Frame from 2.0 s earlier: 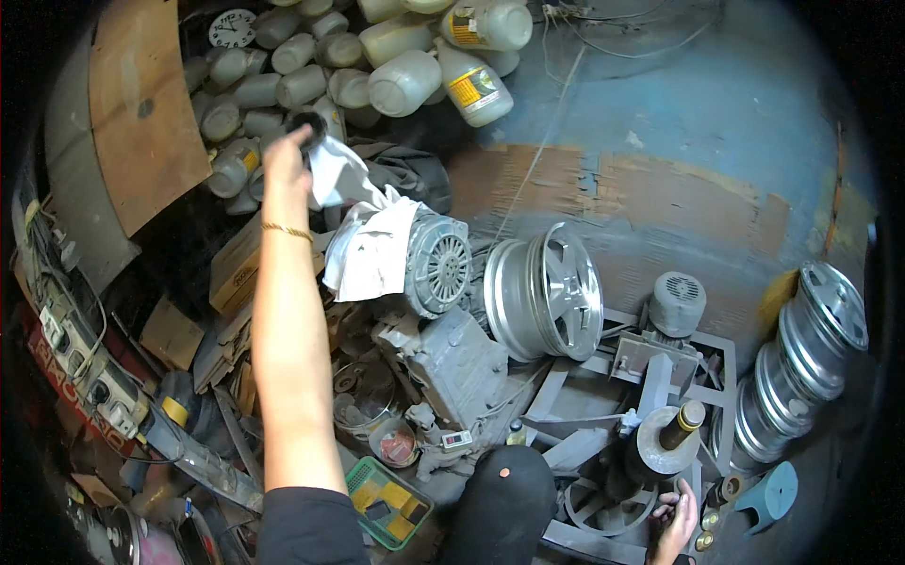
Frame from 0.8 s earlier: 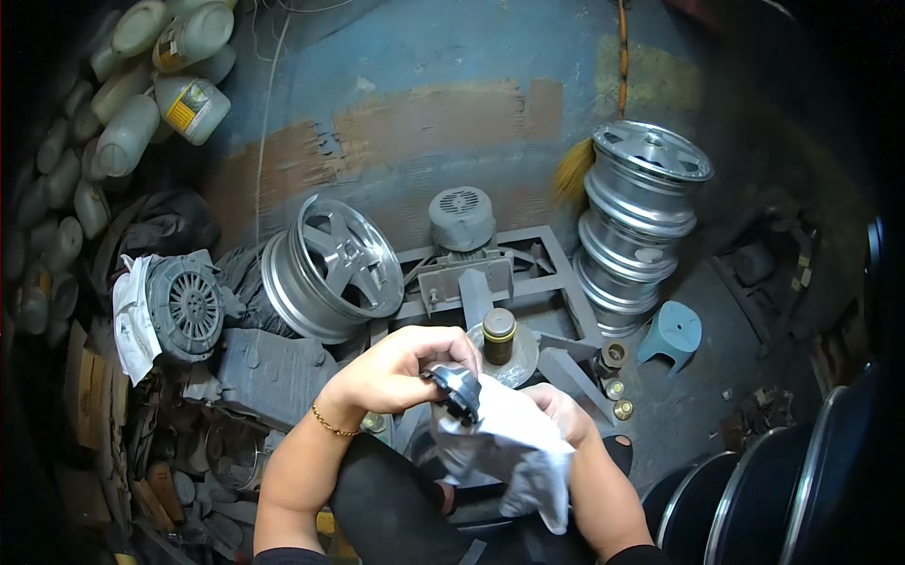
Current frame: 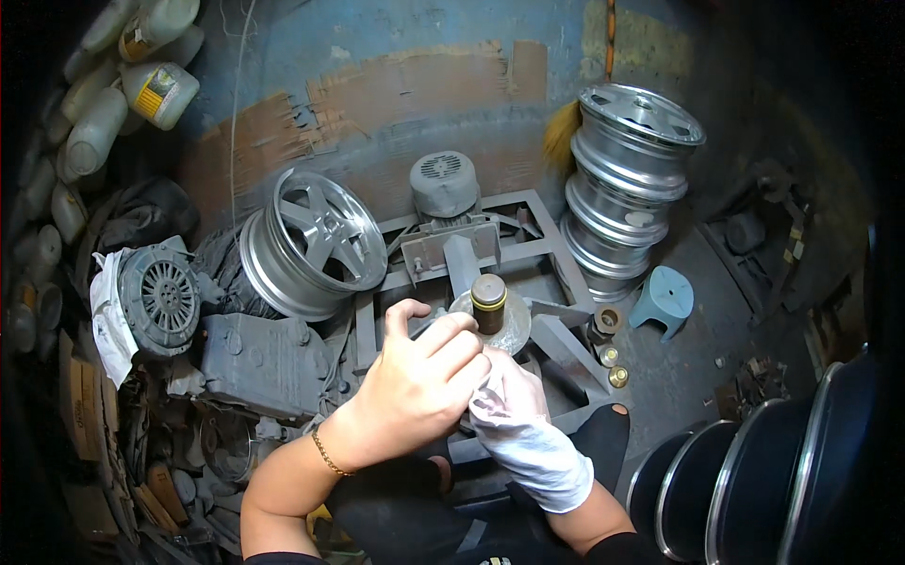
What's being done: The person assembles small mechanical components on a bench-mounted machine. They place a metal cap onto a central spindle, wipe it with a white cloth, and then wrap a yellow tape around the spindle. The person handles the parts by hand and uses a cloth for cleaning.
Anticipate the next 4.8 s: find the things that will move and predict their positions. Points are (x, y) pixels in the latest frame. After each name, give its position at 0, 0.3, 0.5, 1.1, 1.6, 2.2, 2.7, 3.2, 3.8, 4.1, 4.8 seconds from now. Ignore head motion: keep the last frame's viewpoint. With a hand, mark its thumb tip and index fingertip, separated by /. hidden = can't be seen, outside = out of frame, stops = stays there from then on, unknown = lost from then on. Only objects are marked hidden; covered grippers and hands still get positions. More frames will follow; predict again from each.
polished chrome center cap: (455, 396) (459, 406) (467, 407) (461, 414) (466, 409) (451, 396) (449, 373) (477, 397) (512, 363) (514, 363) (508, 369)
white wiping cloth: (530, 449) (544, 449) (548, 451) (539, 455) (549, 464) (535, 436) (560, 395) (542, 404) (537, 421) (540, 415) (545, 411)
left hand: (457, 388)/(475, 365) (443, 399)/(464, 375) (445, 402)/(468, 380) (455, 411)/(469, 387) (457, 403)/(475, 384) (461, 396)/(464, 375) (451, 380)/(458, 353) (471, 397)/(484, 379) (499, 384)/(507, 361) (521, 390)/(513, 336) (513, 396)/(513, 342)
right hand: (455, 399)/(469, 352) (478, 433)/(464, 377) (489, 427)/(460, 378) (471, 444)/(476, 393) (503, 449)/(472, 399) (522, 390)/(490, 358) (522, 384)/(524, 356) (511, 404)/(513, 375) (512, 398)/(518, 364) (506, 396)/(513, 361) (497, 379)/(516, 347)

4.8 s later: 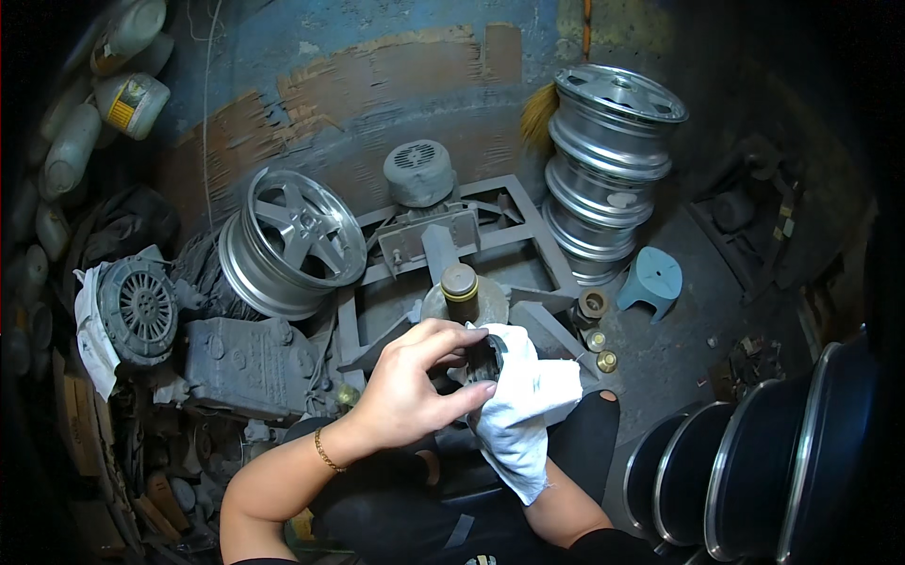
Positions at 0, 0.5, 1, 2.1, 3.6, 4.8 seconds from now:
left hand: (485, 391)/(482, 334) (476, 408)/(507, 369) (472, 395)/(507, 360) (484, 357)/(481, 364) (499, 402)/(467, 346) (485, 402)/(460, 334)
right hand: (472, 372)/(490, 338) (476, 391)/(488, 351) (476, 387)/(485, 342) (462, 383)/(486, 346) (469, 380)/(481, 335) (445, 387)/(472, 316)

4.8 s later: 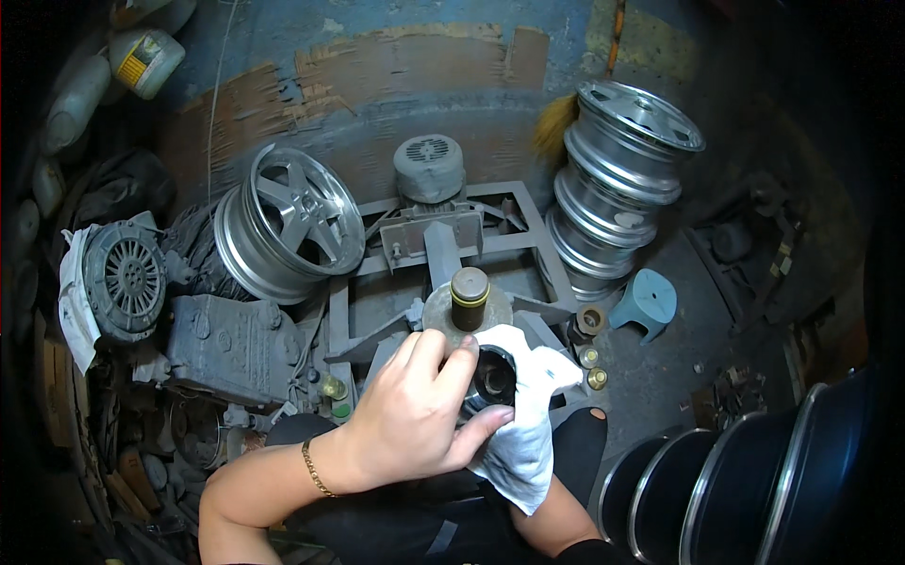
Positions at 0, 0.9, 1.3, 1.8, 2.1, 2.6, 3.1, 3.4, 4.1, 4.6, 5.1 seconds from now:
polished chrome center cap: (491, 379) (491, 391) (452, 350) (450, 337) (435, 315) (398, 289) (390, 307) (394, 313) (447, 369) (461, 367) (451, 371)
white wiping cloth: (527, 412) (550, 395) (544, 390) (549, 390) (526, 385) (508, 433) (463, 427) (466, 435) (520, 435) (515, 443) (497, 440)
left hand: (493, 416)/(475, 343) (467, 409)/(502, 359) (419, 362)/(457, 304) (406, 317)/(454, 312) (386, 306)/(432, 285) (336, 276)/(407, 261) (308, 280)/(417, 282) (311, 288)/(412, 282) (449, 465)/(434, 284) (481, 422)/(470, 297) (470, 401)/(441, 295)
right hand: (452, 396)/(486, 325) (494, 398)/(468, 365) (498, 382)/(493, 337) (490, 375)/(512, 327) (472, 398)/(502, 341) (470, 392)/(468, 349) (412, 412)/(405, 363) (426, 406)/(420, 351) (462, 418)/(477, 381) (470, 417)/(481, 376) (486, 369)/(453, 348)

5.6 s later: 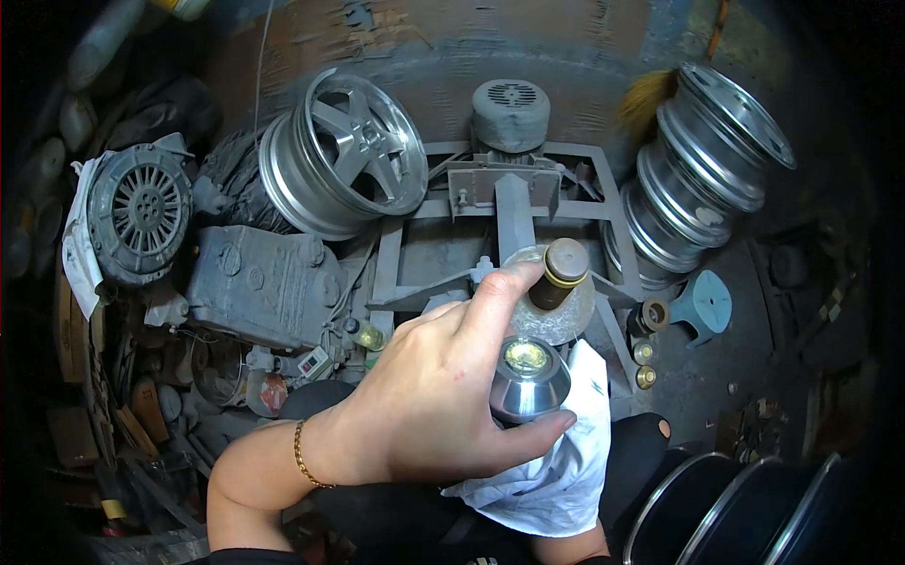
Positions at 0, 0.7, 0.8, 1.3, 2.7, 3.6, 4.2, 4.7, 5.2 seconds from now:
polished chrome center cap: (527, 377) (266, 395) (234, 462) hidden outside hidden hidden hidden hidden
white wiping cloth: (559, 466) (482, 433) (451, 433) (321, 439) (313, 447) outside (345, 501) hidden hidden
left hand: (548, 420)/(530, 271) (284, 428)/(211, 350) (247, 489)/(178, 437) outside outside outside/(314, 526) (349, 521)/(357, 484) unknown
right hand: (587, 371)/(512, 347) (445, 359)/(408, 349) (395, 369)/(366, 364) (283, 414)/(280, 416) (268, 431)/(268, 424) (311, 562)/(267, 561) (525, 417)/(520, 384) (553, 433)/(555, 413) (651, 388)/(648, 386)

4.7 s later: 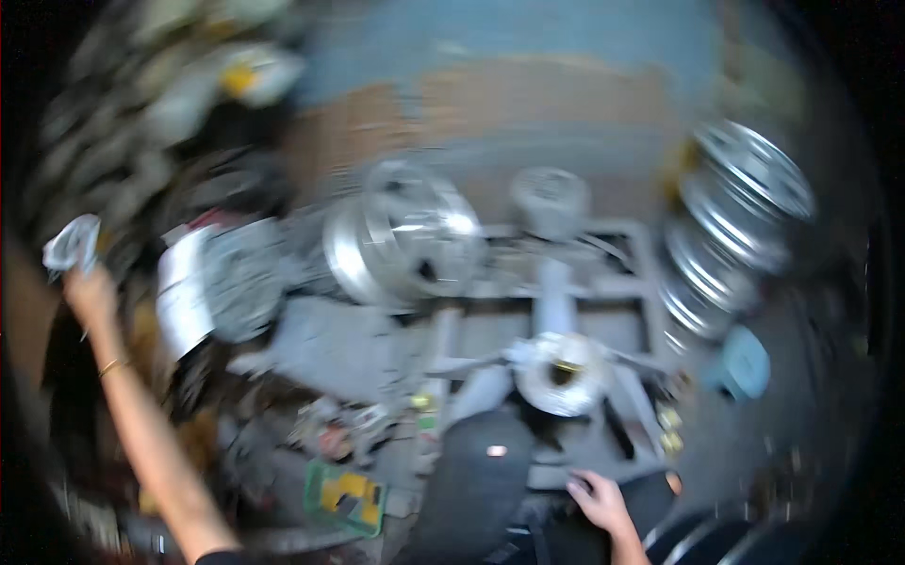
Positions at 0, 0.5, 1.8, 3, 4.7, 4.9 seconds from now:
dull metal center cap with gold emblem: (670, 442) (670, 442) (674, 446) (681, 468) (667, 455) (667, 455)
left hand: (95, 264)/(87, 249) (277, 397)/(266, 364) (415, 440)/(414, 410) (467, 447)/(464, 416) (452, 444)/(450, 412) (457, 453)/(447, 420)
right hand: (568, 486)/(572, 470) (670, 451)/(669, 449) (666, 445)/(678, 446) (683, 458)/(689, 470) (664, 436)/(697, 408) (634, 452)/(681, 417)

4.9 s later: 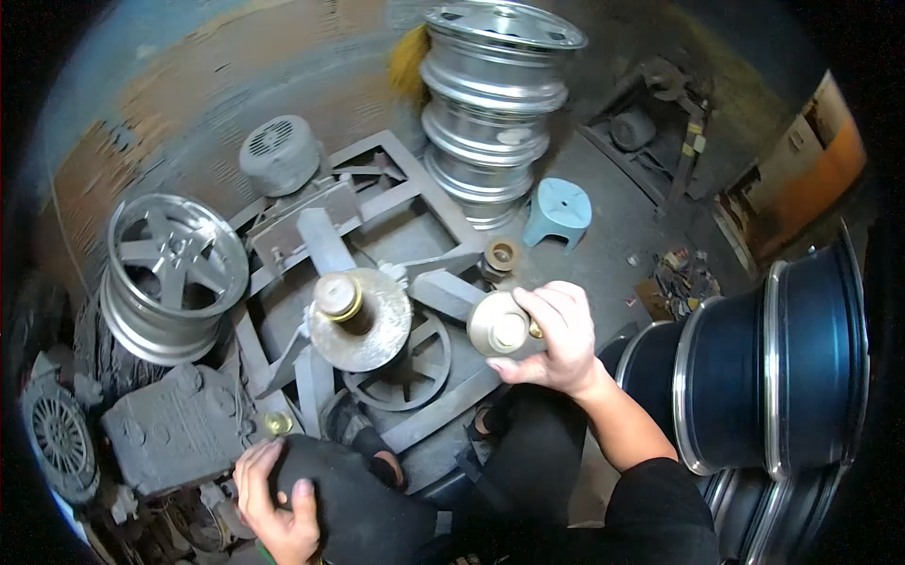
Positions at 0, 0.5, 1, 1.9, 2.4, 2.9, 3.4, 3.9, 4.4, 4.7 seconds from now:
dull metal center cap with gold emblem: (499, 325) (510, 392) (459, 462) (243, 391) (274, 278) (329, 298) (331, 301) hidden hidden hidden
left hand: (309, 482)/(276, 452) (338, 493)/(311, 466) (364, 512)/(333, 480) (263, 422)/(234, 363) (300, 324)/(275, 265) (346, 339)/(314, 271) (342, 343)/(310, 280) (363, 338)/(350, 287) (367, 328)/(351, 280) (369, 327)/(353, 279)
right hand: (492, 359)/(520, 294) (568, 382)/(493, 363) (486, 453)/(445, 406) (290, 429)/(242, 345) (290, 311)/(280, 239) (370, 306)/(337, 266) (366, 296)/(344, 267) (221, 266)/(244, 275) (226, 268)/(257, 280) (226, 299)/(269, 310)

